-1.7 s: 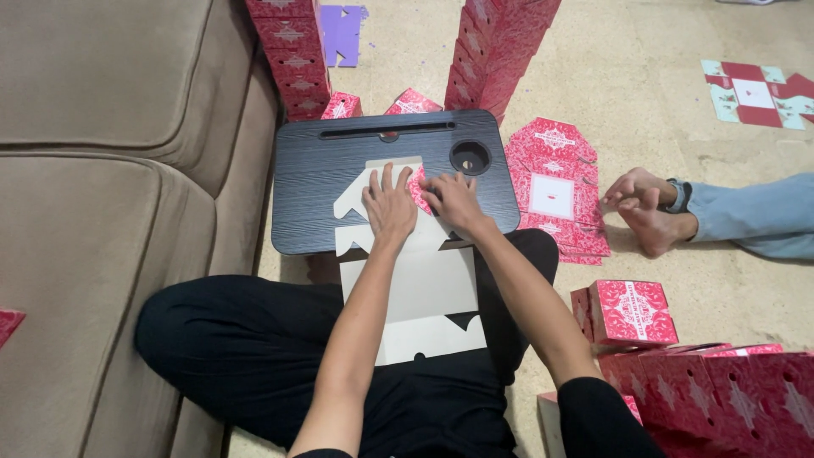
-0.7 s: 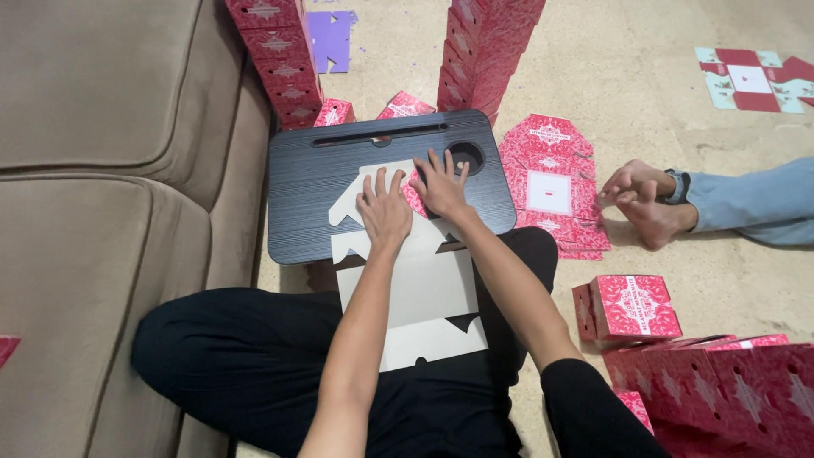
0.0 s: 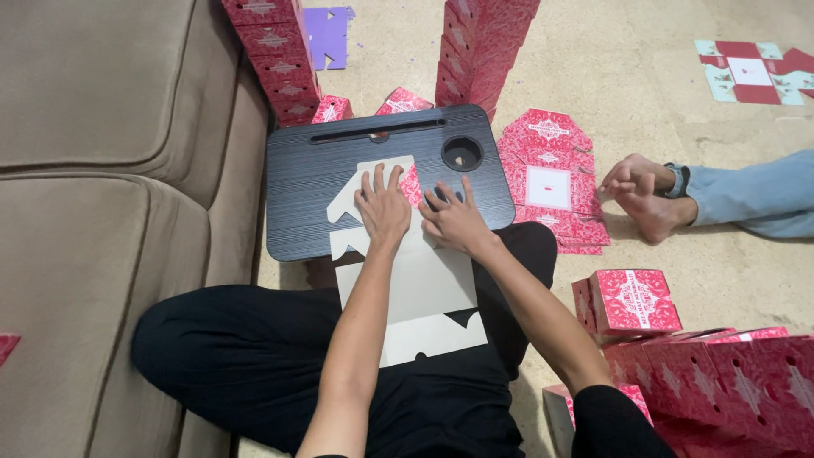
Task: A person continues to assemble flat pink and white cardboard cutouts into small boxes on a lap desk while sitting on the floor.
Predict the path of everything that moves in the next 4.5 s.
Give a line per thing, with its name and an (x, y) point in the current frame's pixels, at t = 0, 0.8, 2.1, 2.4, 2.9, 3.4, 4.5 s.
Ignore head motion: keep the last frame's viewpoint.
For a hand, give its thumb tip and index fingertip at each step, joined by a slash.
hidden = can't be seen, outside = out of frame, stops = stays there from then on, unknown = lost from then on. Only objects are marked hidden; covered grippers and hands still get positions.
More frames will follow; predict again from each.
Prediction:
left hand: (396, 192)/(401, 170) (396, 191)/(400, 169) (392, 190)/(399, 169) (394, 191)/(398, 170) (393, 195)/(406, 169) (392, 197)/(404, 170) (392, 170)/(390, 169)
right hand: (421, 221)/(415, 206) (404, 160)/(418, 133) (417, 220)/(423, 179) (408, 165)/(424, 137) (406, 158)/(422, 134) (412, 180)/(422, 146) (385, 215)/(394, 186)

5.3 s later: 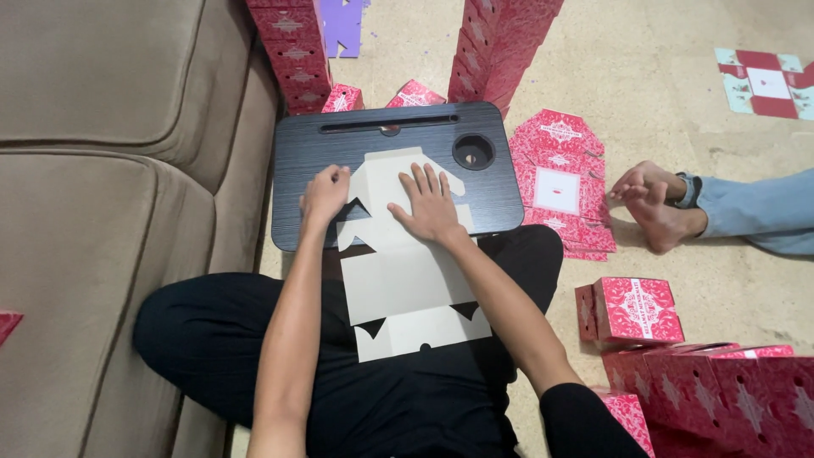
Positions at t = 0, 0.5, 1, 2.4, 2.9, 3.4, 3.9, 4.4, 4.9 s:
left hand: (350, 167)/(348, 177) (382, 191)/(381, 183) (376, 187)/(374, 173) (381, 209)/(378, 178) (378, 182)/(376, 174) (386, 210)/(377, 170) (377, 188)/(377, 168) (390, 214)/(376, 169) (367, 179)/(357, 168)
right hand: (387, 203)/(401, 176) (389, 203)/(395, 177) (392, 205)/(391, 191) (394, 207)/(394, 193) (394, 208)/(394, 193) (394, 207)/(395, 192) (392, 206)/(393, 191) (392, 202)/(394, 191) (419, 181)/(420, 168)

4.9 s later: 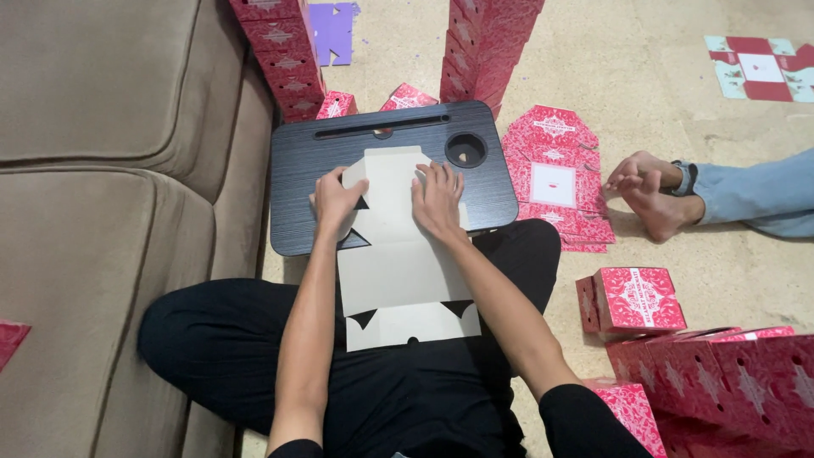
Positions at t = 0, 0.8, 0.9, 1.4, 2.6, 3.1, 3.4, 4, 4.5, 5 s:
pink and white cardboard box cutout: (402, 246) (404, 239) (401, 234) stops
left hand: (365, 182)/(354, 173) (344, 184)/(346, 170) (338, 181)/(342, 168) (381, 199)/(387, 185) (406, 215)/(408, 199) (406, 211)/(405, 201) (409, 207)/(408, 199) (402, 209)/(404, 196) (402, 209)/(406, 191) (402, 209)/(407, 188)
right hand: (416, 182)/(416, 169) (429, 163)/(434, 141) (429, 156)/(430, 142) (432, 197)/(421, 202) (361, 174)/(390, 129) (361, 175)/(387, 132) (354, 179)/(371, 132) (356, 175)/(389, 122) (379, 173)/(418, 125) (399, 170)/(417, 133)

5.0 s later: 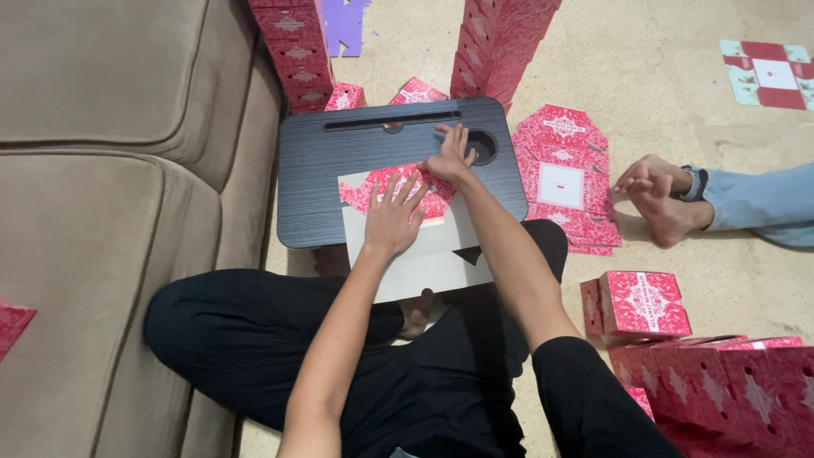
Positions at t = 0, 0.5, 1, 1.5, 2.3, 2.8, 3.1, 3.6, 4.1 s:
left hand: (423, 208)/(428, 187) (426, 212)/(430, 188) (424, 212)/(428, 189) (423, 211)/(427, 188) (424, 208)/(428, 190) (442, 220)/(431, 189) (441, 224)/(430, 191) (405, 129)/(408, 106) (437, 222)/(434, 196)
right hand: (417, 166)/(437, 129) (437, 160)/(439, 132) (414, 163)/(436, 133) (413, 167)/(432, 135) (413, 163)/(436, 135) (457, 186)/(453, 164) (456, 240)/(466, 215) (460, 240)/(466, 221) (445, 210)/(469, 189)

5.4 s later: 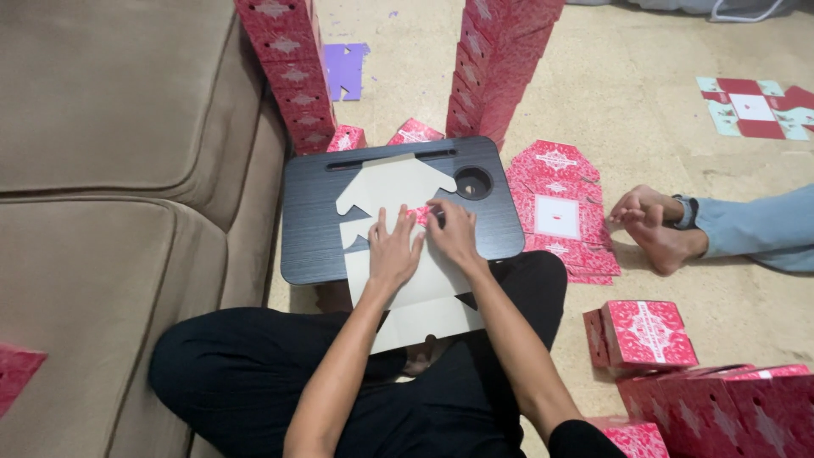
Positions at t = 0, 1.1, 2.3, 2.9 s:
right hand: (428, 216)/(425, 203) (422, 206)/(444, 174) (432, 234)/(447, 178) (424, 206)/(458, 174)

